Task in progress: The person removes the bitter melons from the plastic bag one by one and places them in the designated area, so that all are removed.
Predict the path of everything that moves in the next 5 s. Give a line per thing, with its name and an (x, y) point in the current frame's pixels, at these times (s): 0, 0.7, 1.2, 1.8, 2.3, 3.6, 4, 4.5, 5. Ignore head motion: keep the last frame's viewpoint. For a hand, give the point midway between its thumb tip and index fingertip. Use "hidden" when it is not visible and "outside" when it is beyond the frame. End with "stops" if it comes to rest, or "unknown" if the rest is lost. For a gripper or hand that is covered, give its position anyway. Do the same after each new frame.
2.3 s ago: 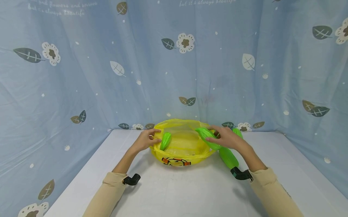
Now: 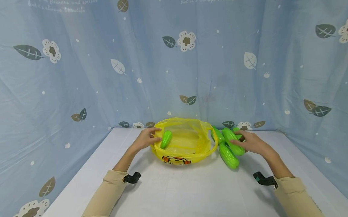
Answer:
green bitter melon: (233, 142) (238, 147) (241, 151) (241, 153) (240, 153) stops
right hand: (232, 139) (237, 144) (239, 147) (240, 149) (239, 150) (238, 151) (238, 151) (239, 150) (239, 148)

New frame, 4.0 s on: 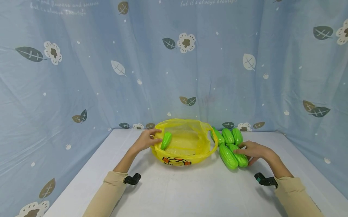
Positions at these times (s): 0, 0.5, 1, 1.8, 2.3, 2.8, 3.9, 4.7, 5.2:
right hand: (238, 152) (239, 150) (238, 148) (238, 141) (234, 138) (225, 141) (208, 151) (194, 146) (188, 145)

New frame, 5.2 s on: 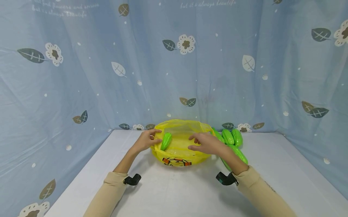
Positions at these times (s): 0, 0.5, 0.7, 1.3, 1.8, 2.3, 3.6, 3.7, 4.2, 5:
right hand: (188, 146) (182, 149) (180, 149) (172, 145) (171, 144) (168, 140) (166, 142) stops

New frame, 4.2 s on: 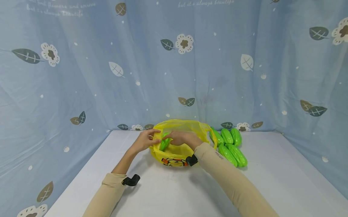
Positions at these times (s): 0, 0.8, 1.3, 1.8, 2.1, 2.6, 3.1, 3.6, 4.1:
green bitter melon: (165, 142) (165, 143) (166, 144) (167, 144) (168, 144) (170, 145) (173, 145) stops
right hand: (164, 143) (165, 144) (165, 145) (167, 145) (167, 146) (169, 145) stops

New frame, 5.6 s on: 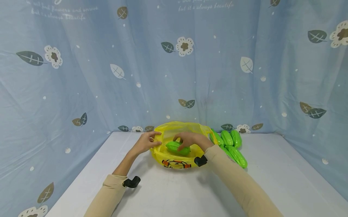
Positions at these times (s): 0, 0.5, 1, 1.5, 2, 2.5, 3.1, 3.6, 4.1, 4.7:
green bitter melon: (178, 148) (180, 147) (183, 145) (188, 144) (192, 143) (197, 143) (203, 140) (207, 140) (213, 139) (222, 141)
right hand: (174, 147) (176, 147) (179, 145) (183, 144) (188, 142) (193, 141) (201, 138) (206, 137) (212, 137) (222, 138)

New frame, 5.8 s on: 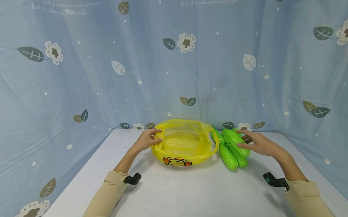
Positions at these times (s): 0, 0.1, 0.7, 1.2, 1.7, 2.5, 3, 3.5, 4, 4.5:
green bitter melon: (237, 143) (238, 143) (244, 146) (248, 148) (249, 152) (249, 155) stops
right hand: (237, 139) (238, 139) (243, 140) (246, 144) (249, 148) (249, 151) (248, 151) (248, 150) (249, 150) (251, 151)

